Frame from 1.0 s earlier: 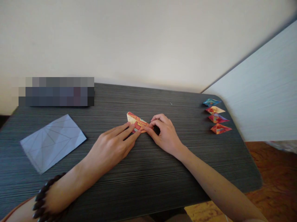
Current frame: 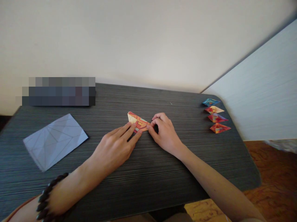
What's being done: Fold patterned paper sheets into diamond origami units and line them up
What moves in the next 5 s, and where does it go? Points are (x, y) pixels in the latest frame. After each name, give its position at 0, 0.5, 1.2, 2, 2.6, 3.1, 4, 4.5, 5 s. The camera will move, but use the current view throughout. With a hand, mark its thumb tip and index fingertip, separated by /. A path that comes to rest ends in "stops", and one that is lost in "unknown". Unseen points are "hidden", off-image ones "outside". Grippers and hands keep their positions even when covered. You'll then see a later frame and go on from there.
red and yellow patterned origami paper: (138, 123) (139, 123) (139, 124) (139, 124) (139, 123) (140, 123) (141, 128) (141, 130) (141, 133)
left hand: (133, 141)/(142, 133) (135, 141)/(142, 132) (135, 141)/(142, 133) (135, 142)/(142, 133) (133, 141)/(142, 132) (133, 141)/(139, 134) (135, 131)/(138, 122) (135, 130)/(136, 124) (135, 132)/(135, 129)
right hand: (149, 126)/(151, 129) (147, 128)/(150, 124) (155, 127)/(154, 123) (158, 127)/(154, 122) (149, 129)/(151, 122) (149, 129)/(151, 123) (153, 126)/(146, 121) (146, 130)/(144, 123) (146, 132)/(146, 129)

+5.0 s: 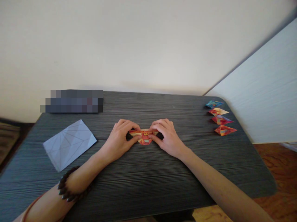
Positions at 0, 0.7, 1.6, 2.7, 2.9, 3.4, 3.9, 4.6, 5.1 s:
left hand: (139, 135)/(139, 132) (136, 136)/(142, 134) (139, 141)/(141, 140) (140, 141)/(141, 141) (139, 141)/(142, 140) (142, 133)/(143, 134) (137, 134)/(142, 132) (134, 134)/(141, 134) (129, 135)/(141, 133)
right hand: (149, 135)/(149, 132) (153, 136)/(148, 133) (153, 137)/(150, 136) (159, 133)/(154, 127) (163, 132)/(156, 126) (152, 133)/(151, 130) stops

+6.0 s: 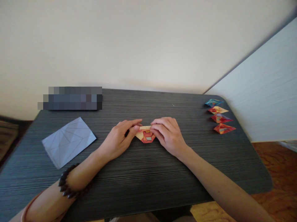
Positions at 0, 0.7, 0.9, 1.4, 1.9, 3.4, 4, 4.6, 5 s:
red and yellow patterned origami paper: (146, 134) (145, 129) (145, 127) (145, 126) (145, 125) stops
left hand: (139, 129)/(143, 122) (136, 131)/(141, 127) (134, 133)/(141, 131) (135, 134)/(142, 131) (132, 133)/(139, 131) (135, 132)/(133, 131) (137, 133)/(136, 133) (138, 129)/(133, 131) (137, 128)/(139, 126)
right hand: (152, 130)/(150, 129) (153, 131)/(151, 131) (154, 131)/(150, 132) (154, 132)/(152, 130) (154, 128)/(154, 130) (157, 126)/(157, 127) (158, 125)/(158, 127) (157, 124)/(156, 126) (157, 125)/(155, 123)

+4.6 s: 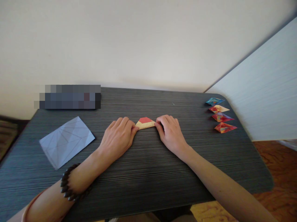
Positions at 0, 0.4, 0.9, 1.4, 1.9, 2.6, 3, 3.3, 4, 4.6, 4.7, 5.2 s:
left hand: (138, 128)/(133, 130) (137, 127)/(139, 125) (136, 125)/(137, 125) (136, 129)/(149, 129) (132, 128)/(148, 127) (131, 128)/(145, 126) (130, 128)/(144, 126) (131, 128)/(144, 126) (135, 125)/(140, 121) (140, 126)/(141, 120) (138, 126)/(140, 120) (133, 126)/(140, 120)
right hand: (157, 124)/(156, 125) (157, 124)/(155, 122) (157, 123)/(153, 120) (157, 123)/(153, 120) (157, 123)/(152, 120) (152, 126)/(151, 118) (158, 125)/(153, 116) (162, 125)/(153, 115) (152, 124)/(151, 121) (148, 126)/(147, 121) (149, 126)/(145, 120) (149, 126)/(145, 119)

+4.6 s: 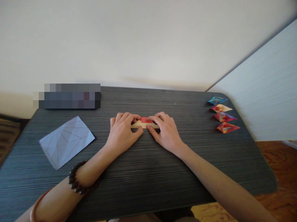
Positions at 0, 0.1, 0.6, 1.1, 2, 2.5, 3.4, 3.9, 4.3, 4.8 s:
left hand: (140, 126)/(141, 120) (138, 126)/(141, 120) (133, 126)/(140, 120) (129, 123)/(139, 119) (141, 129)/(142, 129) (140, 129)/(140, 127) (140, 128)/(143, 127) (141, 130)/(145, 127) stops
right hand: (149, 126)/(148, 121) (149, 126)/(146, 119) (150, 126)/(145, 119) (150, 126)/(145, 119) (147, 131)/(147, 129) (149, 129)/(147, 128) (151, 129)/(148, 129) (152, 127)/(150, 125) (152, 128)/(148, 126) (150, 129)/(147, 126)

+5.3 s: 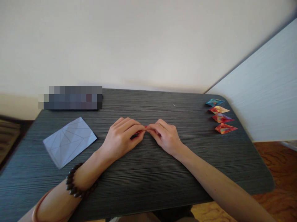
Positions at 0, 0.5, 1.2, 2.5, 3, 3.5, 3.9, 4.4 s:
red and yellow patterned origami paper: (142, 129) (140, 130) (136, 132) (136, 132) (135, 129) (139, 129) (146, 122) (151, 128)
left hand: (142, 132)/(145, 131) (142, 130)/(144, 130) (145, 132)/(144, 134) (145, 133)/(144, 136) (145, 131)/(143, 131) (143, 131)/(142, 130) (141, 126)/(138, 122) (141, 128)/(141, 123)
right hand: (149, 131)/(147, 129) (149, 132)/(148, 130) (150, 134)/(147, 132) (148, 135)/(148, 136) (152, 130)/(151, 132) (151, 130)/(149, 123) (153, 126)/(152, 124) (150, 131)/(148, 128)

